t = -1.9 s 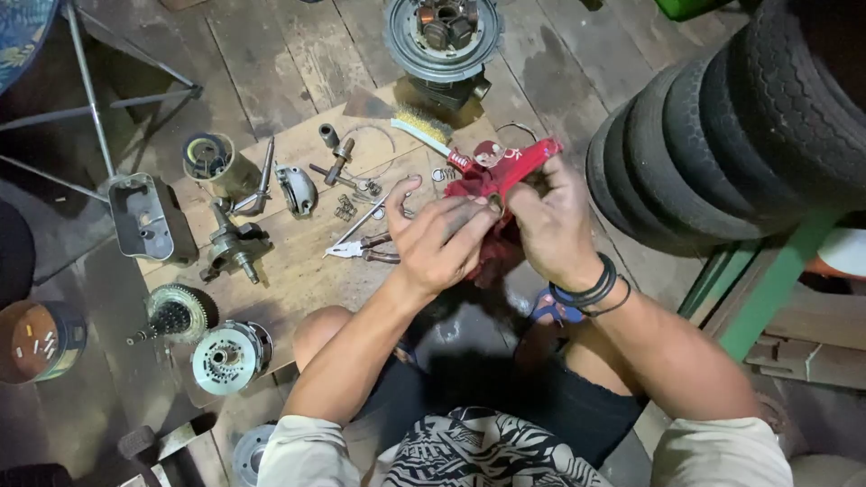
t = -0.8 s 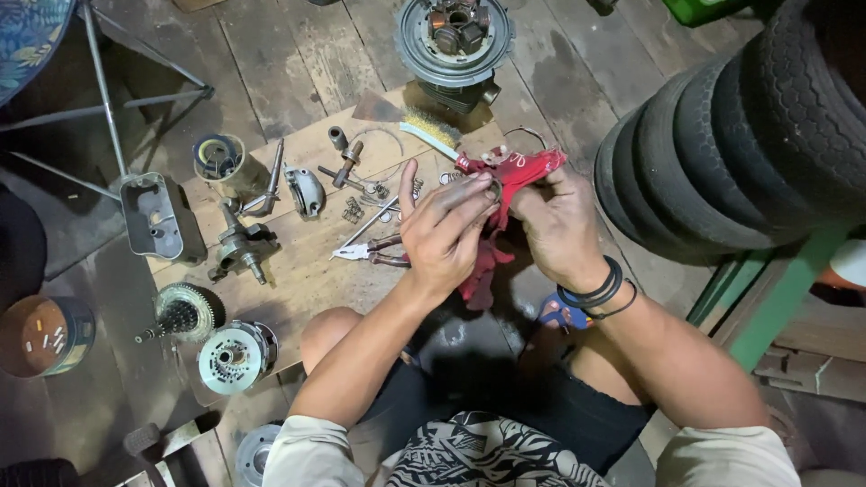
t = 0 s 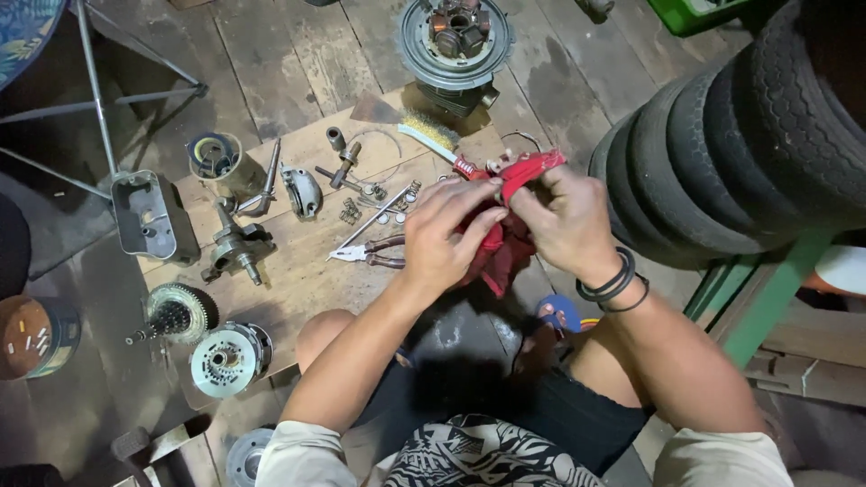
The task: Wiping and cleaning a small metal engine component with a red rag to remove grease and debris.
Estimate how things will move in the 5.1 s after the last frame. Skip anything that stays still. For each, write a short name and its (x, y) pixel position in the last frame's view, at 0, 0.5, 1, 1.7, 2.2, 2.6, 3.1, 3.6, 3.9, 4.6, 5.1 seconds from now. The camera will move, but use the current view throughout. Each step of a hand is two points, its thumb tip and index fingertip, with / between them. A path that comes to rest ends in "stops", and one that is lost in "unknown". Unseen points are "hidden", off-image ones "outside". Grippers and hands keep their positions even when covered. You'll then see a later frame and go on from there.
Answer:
red rag: (501, 227) (497, 229) (486, 260) (481, 270) (485, 271) (476, 240) (464, 238) (457, 245) (460, 240) (461, 245) (463, 233)
small round metal engine component: (498, 195) (500, 198) (494, 207) (499, 214) (491, 204) (486, 198) (470, 187) (463, 174) (468, 184) (461, 178) (452, 172)
left hand: (503, 213)/(498, 187) (506, 211)/(498, 182) (505, 217)/(501, 192) (500, 218)/(500, 203) (495, 213)/(489, 188) (490, 212)/(482, 189) (468, 189)/(459, 175) (464, 185)/(453, 157) (473, 199)/(464, 175) (457, 185)/(457, 170) (452, 184)/(450, 156)
right hand: (508, 186)/(504, 175) (506, 189)/(513, 188) (498, 199)/(509, 205) (505, 216)/(507, 217) (506, 195)/(517, 223) (493, 192)/(502, 196) (473, 184)/(479, 178) (477, 172)/(476, 178) (475, 175)/(480, 173) (469, 176)/(464, 172) (493, 159)/(486, 152)

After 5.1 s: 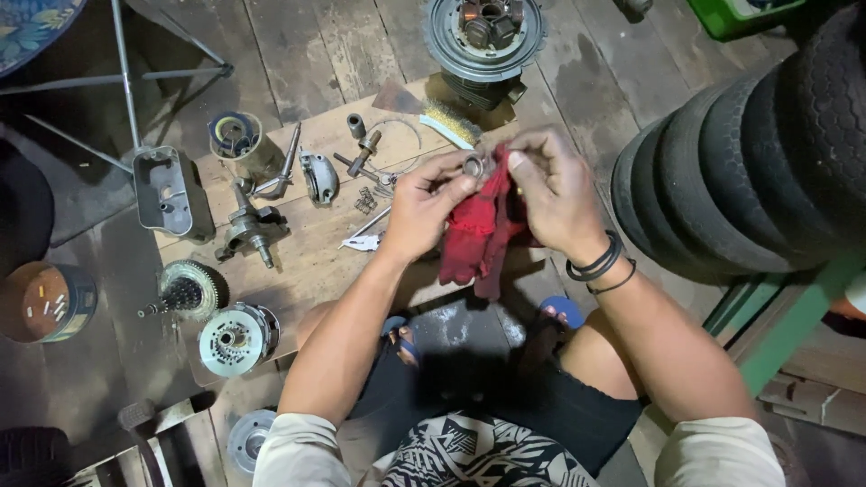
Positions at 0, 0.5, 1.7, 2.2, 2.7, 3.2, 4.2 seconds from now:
red rag: (480, 230) (511, 235) (468, 244) (459, 234) (469, 230) (480, 231) (476, 241)
small round metal engine component: (474, 166) (464, 168) (444, 177) (455, 177) (455, 173) (459, 174) (464, 179)
left hand: (473, 179)/(472, 150) (464, 174)/(460, 152) (441, 160)/(452, 175) (456, 179)/(449, 162) (456, 188)/(443, 159) (455, 189)/(442, 157) (461, 186)/(454, 163)
right hand: (518, 155)/(510, 148) (502, 152)/(501, 151) (463, 197)/(454, 182) (464, 182)/(458, 180) (495, 172)/(485, 160) (487, 169)/(486, 155) (472, 185)/(464, 182)

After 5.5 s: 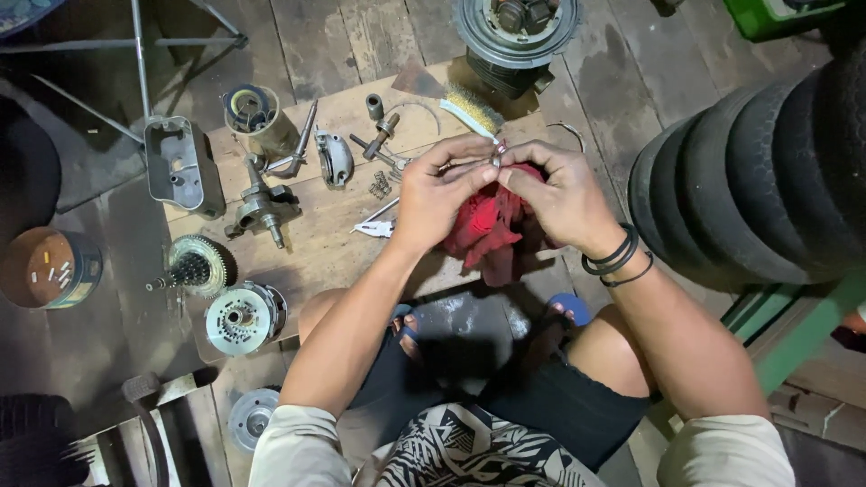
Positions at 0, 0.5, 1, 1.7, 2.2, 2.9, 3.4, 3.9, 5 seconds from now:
red rag: (491, 226) (494, 231) (498, 232) (496, 232) (502, 233) (511, 234) (555, 197) (551, 210) (492, 237)
small round metal engine component: (497, 160) (501, 167) (499, 174) (497, 171) (505, 177) (517, 177) (490, 172) stops
left hand: (498, 170)/(487, 139) (485, 179)/(500, 175) (499, 185)/(501, 167) (499, 181)/(498, 162) (497, 184)/(506, 178) (492, 191)/(512, 188) (488, 186)/(473, 154) (495, 185)/(483, 155) (497, 186)/(488, 172)
right hand: (506, 171)/(499, 162) (507, 174)/(497, 168) (508, 183)/(497, 176) (507, 181)/(499, 173) (510, 183)/(498, 173) (524, 174)/(514, 169) (628, 139)/(626, 124) (584, 157)/(584, 144) (513, 196)/(512, 199)

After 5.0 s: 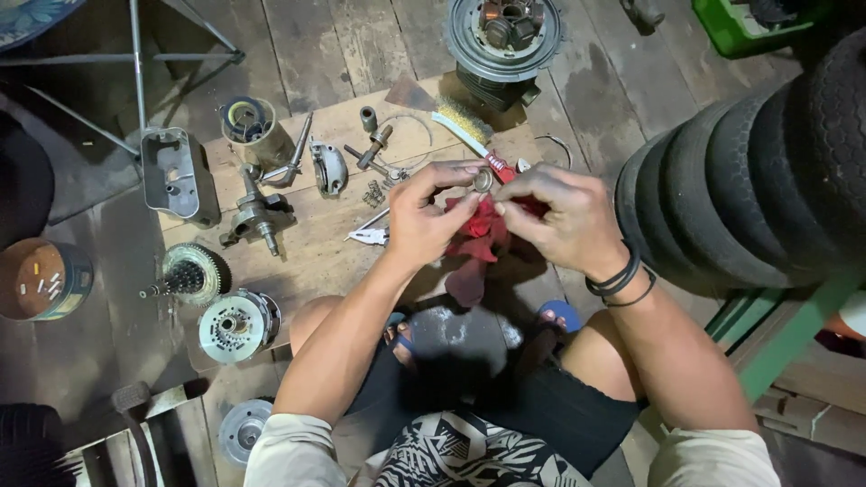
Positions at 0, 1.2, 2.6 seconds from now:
red rag: (480, 238) (482, 244) (686, 199)
small round metal engine component: (482, 180) (490, 186) (416, 147)
left hand: (485, 189)/(475, 175) (487, 196)/(481, 171) (414, 157)/(409, 142)
right hand: (500, 198)/(499, 200) (503, 189)/(506, 187) (823, 92)/(805, 84)

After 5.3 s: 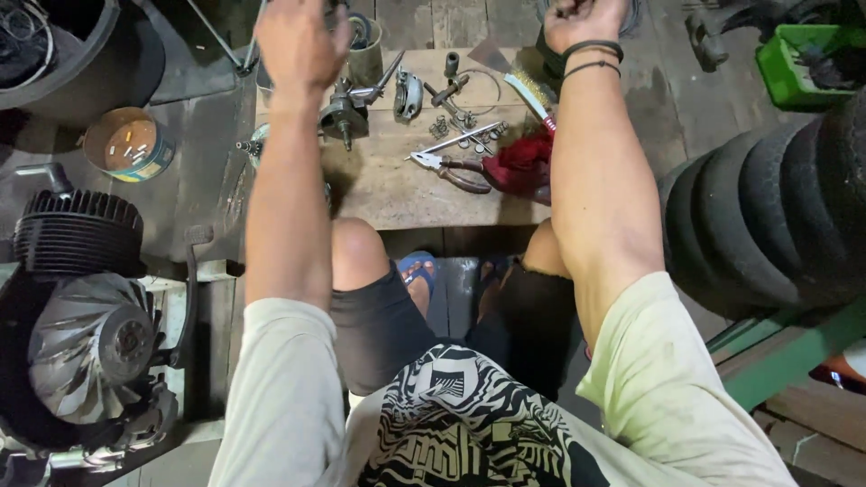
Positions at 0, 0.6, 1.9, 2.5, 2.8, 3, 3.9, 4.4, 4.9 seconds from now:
small round metal engine component: hidden hidden (453, 91) (456, 86) (456, 84) (457, 84) (476, 85) (490, 94) (476, 94)
left hand: (337, 3)/outside (440, 87)/(439, 70) (444, 91)/(457, 87) (449, 90)/(452, 79) (453, 91)/(451, 77) (455, 96)/(452, 80) (466, 93)/(454, 73) (485, 106)/(484, 82) (471, 109)/(469, 88)
right hand: outside (544, 50)/(536, 53) (459, 92)/(460, 71) (469, 89)/(469, 83) (471, 85)/(471, 79) (473, 83)/(474, 73) (484, 88)/(475, 77) (498, 95)/(490, 86) (480, 97)/(475, 84)

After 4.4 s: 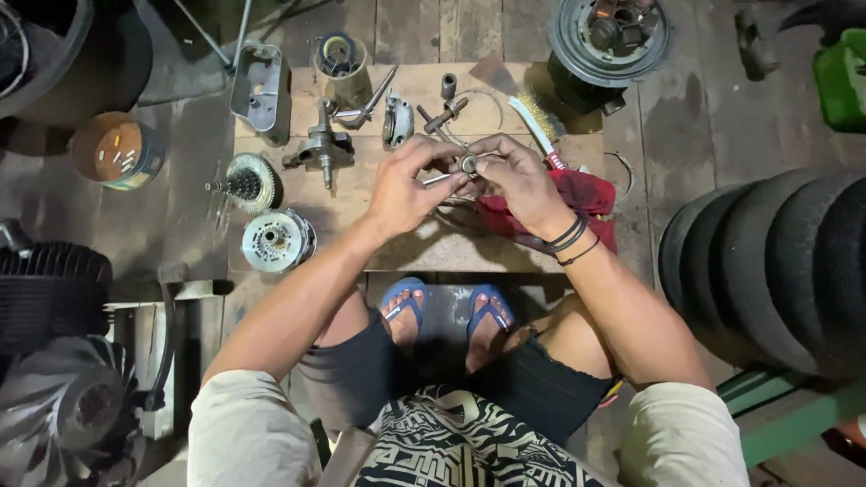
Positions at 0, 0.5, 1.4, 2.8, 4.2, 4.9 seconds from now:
red rag: (568, 203) (568, 203) (568, 203) (548, 201) (532, 204) (532, 206)
small round metal engine component: (468, 164) (451, 165) (448, 162) (521, 176) (514, 163) (512, 166)
left hand: (462, 179)/(460, 154) (446, 178)/(444, 157) (442, 171)/(435, 160) (519, 178)/(521, 156) (510, 165)/(491, 152) (508, 167)/(489, 153)
right hand: (478, 166)/(471, 151) (454, 171)/(450, 153) (464, 168)/(460, 145) (554, 172)/(565, 140) (534, 166)/(534, 158) (531, 170)/(532, 162)

